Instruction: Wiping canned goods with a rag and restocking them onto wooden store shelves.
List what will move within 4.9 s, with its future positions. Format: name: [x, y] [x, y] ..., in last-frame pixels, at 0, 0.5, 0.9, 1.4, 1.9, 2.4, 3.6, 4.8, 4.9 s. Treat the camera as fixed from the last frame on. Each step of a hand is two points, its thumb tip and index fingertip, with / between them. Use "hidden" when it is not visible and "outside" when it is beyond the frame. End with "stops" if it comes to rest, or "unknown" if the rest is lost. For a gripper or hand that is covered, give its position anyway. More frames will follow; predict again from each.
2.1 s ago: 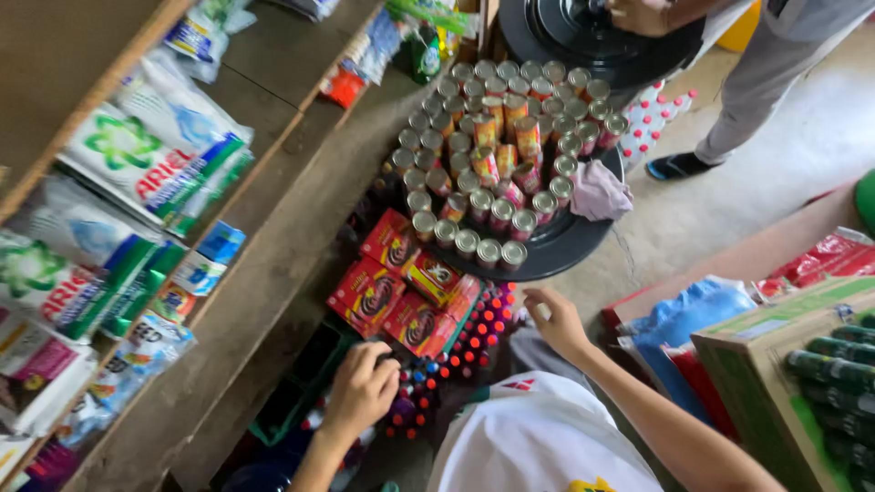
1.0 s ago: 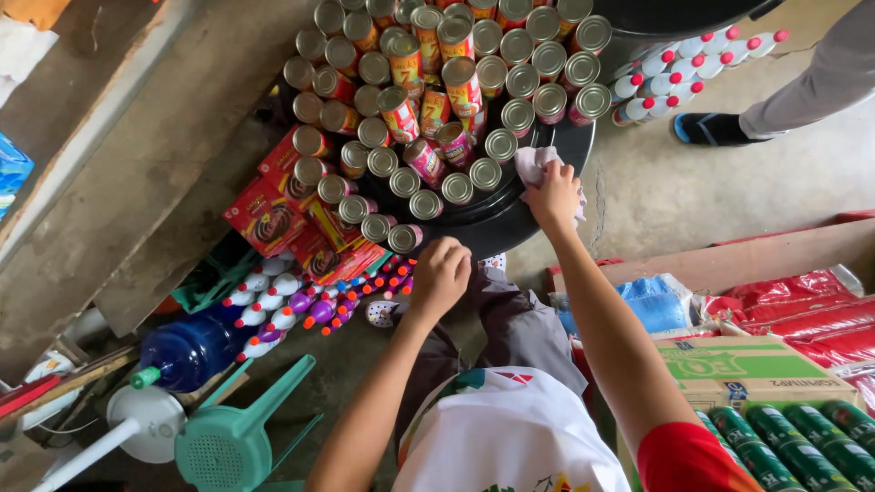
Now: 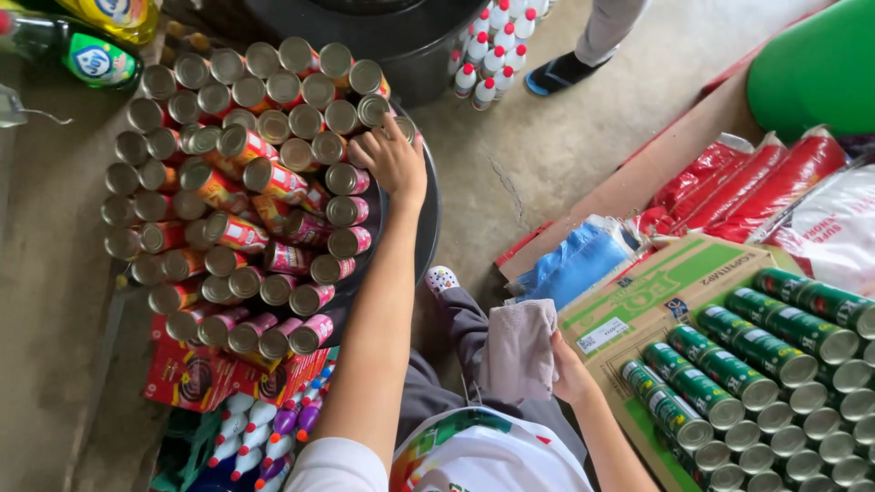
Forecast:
pale lilac rag: [521, 350] [532, 315] [380, 330] outside outside outside outside [295, 467] [280, 483]
pink Bongga can: [401, 134] [426, 207] [420, 302] [374, 328] hidden hidden [390, 309] [392, 287] [376, 286]
left hand: [418, 136]/[382, 111] [430, 227]/[389, 200] [366, 362]/[349, 322] [279, 408]/[305, 362] [301, 435]/[314, 379] [311, 422]/[318, 376] [343, 413]/[315, 359] [317, 371]/[342, 331] [309, 361]/[348, 331]
right hand: [560, 331]/[528, 322] [548, 304]/[538, 293] [421, 327]/[395, 297] [312, 452]/[241, 430] [337, 467]/[274, 459] [347, 465]/[278, 460] [340, 428]/[272, 408] [351, 403]/[310, 375] [347, 414]/[301, 379]

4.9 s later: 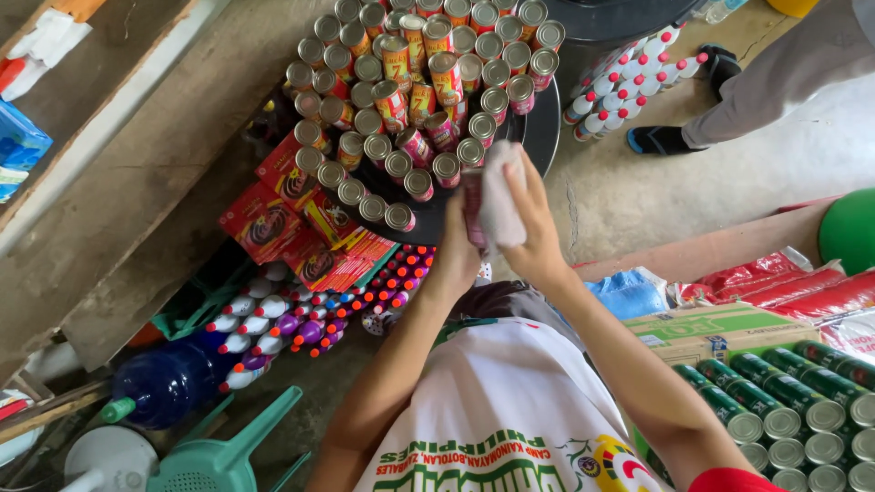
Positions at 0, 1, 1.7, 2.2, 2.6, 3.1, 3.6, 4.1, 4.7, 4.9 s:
pale lilac rag: [500, 195] [503, 221] [510, 202] [491, 218] [500, 216] [499, 205] [497, 214] [501, 223] [513, 221] [519, 209]
pink Bongga can: [474, 209] [478, 221] [481, 223] [458, 227] [462, 216] [467, 217] [460, 207] [463, 207] [472, 211] [476, 217]
left hand: [464, 190]/[497, 190] [462, 197]/[493, 189] [462, 209]/[487, 193] [480, 244]/[458, 190] [473, 240]/[458, 193] [487, 242]/[483, 204] [448, 211]/[476, 196] [449, 210]/[478, 200] [458, 218]/[484, 203] [464, 221]/[489, 214]
right hand: [498, 225]/[512, 161] [485, 251]/[494, 210] [497, 230]/[511, 182] [508, 250]/[484, 206] [512, 242]/[486, 205] [492, 218]/[486, 175] [479, 236]/[495, 182] [481, 241]/[497, 188] [488, 253]/[498, 186] [514, 233]/[506, 186]

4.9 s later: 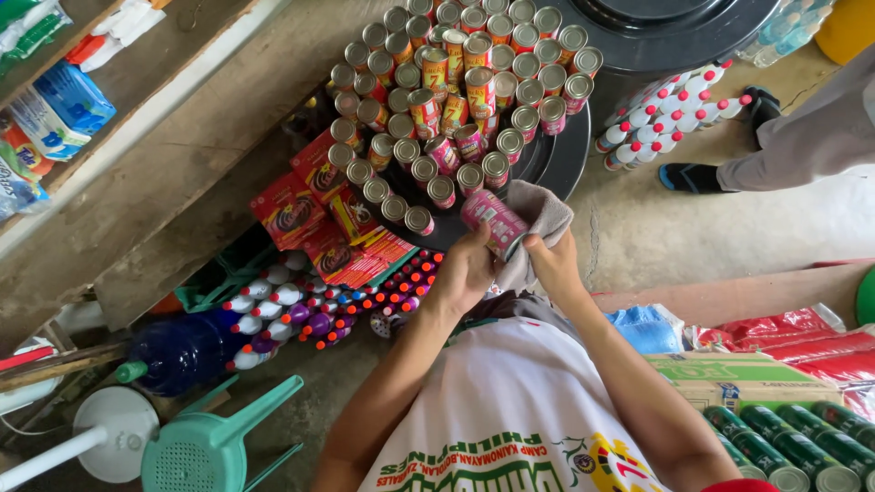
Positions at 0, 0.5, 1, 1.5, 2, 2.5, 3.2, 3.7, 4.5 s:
pale lilac rag: [539, 221] [527, 230] [485, 235] [475, 263] [476, 263] [508, 245] [521, 259] [526, 211] [462, 255]
pink Bongga can: [494, 221] [487, 229] [462, 238] [467, 220] [453, 232] [478, 241] [487, 240] [482, 233] [371, 268]
left hand: [482, 223]/[507, 221] [478, 234]/[490, 222] [481, 247]/[472, 213] [445, 225]/[463, 210] [428, 218]/[472, 215] [473, 233]/[484, 223] [494, 254]/[484, 223] [463, 240]/[468, 212] [354, 283]/[356, 248]
right hand: [531, 244]/[529, 196] [525, 259]/[510, 217] [487, 265]/[469, 223] [473, 285]/[467, 244] [467, 279]/[477, 229] [498, 247]/[513, 203] [516, 230]/[504, 233] [524, 215]/[532, 190] [400, 299]/[380, 261]

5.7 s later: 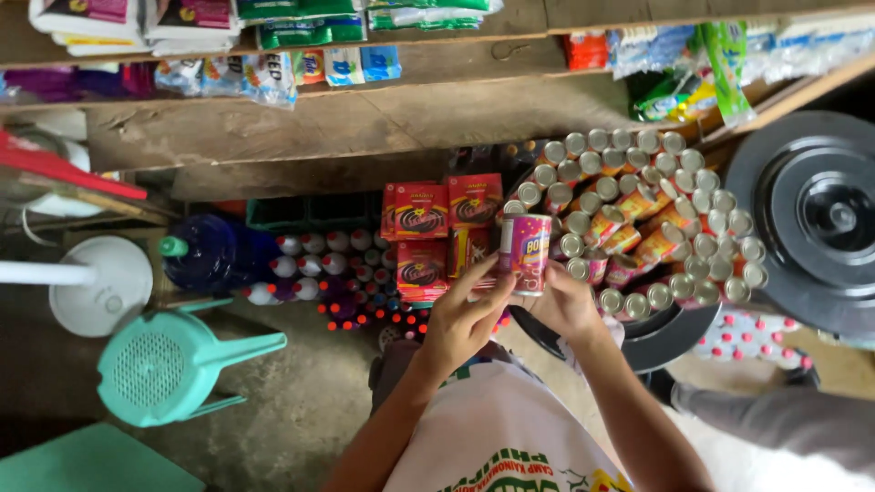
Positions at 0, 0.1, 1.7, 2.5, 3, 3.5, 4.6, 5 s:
left hand: [506, 300]/[514, 276] [504, 295]/[510, 275] outside outside outside outside outside outside

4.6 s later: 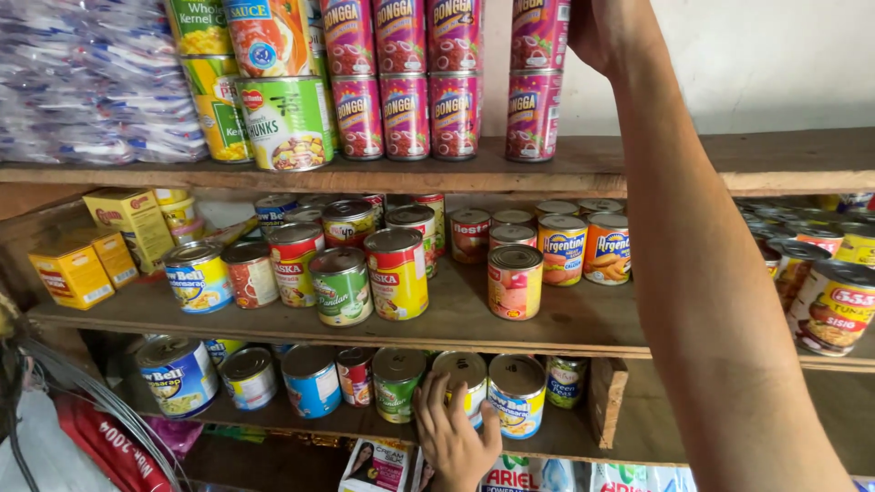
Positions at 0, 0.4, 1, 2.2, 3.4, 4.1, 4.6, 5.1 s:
left hand: [483, 401]/[458, 380] [483, 398]/[456, 377] [481, 400]/[456, 383] [495, 381]/[466, 360] [549, 483]/[537, 454] outside outside outside

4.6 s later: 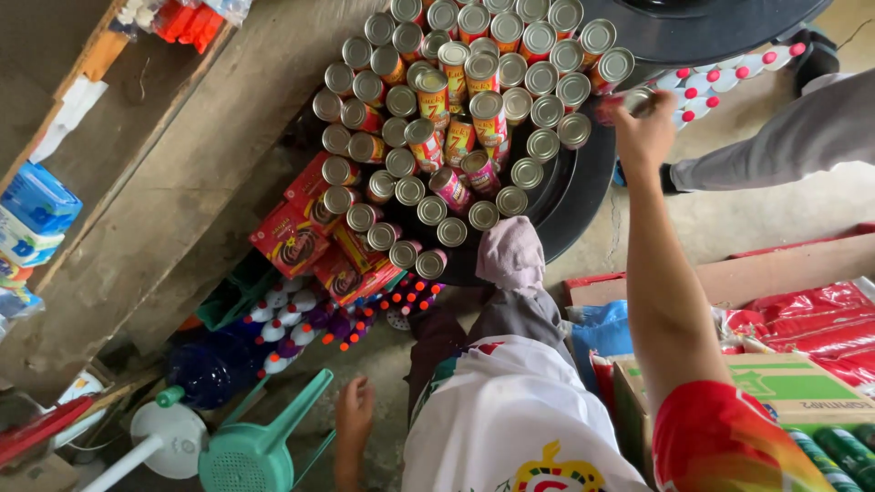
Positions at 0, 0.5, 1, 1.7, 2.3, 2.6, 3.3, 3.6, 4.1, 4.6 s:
pale lilac rag: [510, 254] [510, 254] [523, 237] [465, 283] [460, 264] [462, 305] [512, 306] [535, 286] [512, 282] [516, 279]
pink Bongga can: [625, 107] [445, 301] [418, 312] [434, 287] [430, 287] [431, 274] [498, 254] [505, 276] [484, 284] [486, 284]
left hand: [372, 385]/[364, 379] [468, 319]/[433, 279] [439, 321]/[424, 294] [457, 311]/[447, 274] [406, 270]/[436, 251] [420, 280]/[453, 249] [491, 297]/[493, 257] [486, 254]/[512, 236] [478, 250]/[508, 232] [471, 252]/[509, 236]
right hand: [610, 114]/[650, 100] [458, 301]/[452, 264] [484, 232]/[522, 215] [475, 288]/[448, 260] [451, 291]/[442, 232] [452, 352]/[425, 319] [479, 338]/[491, 289] [510, 299]/[567, 236] [491, 307]/[505, 250] [505, 302]/[517, 244]

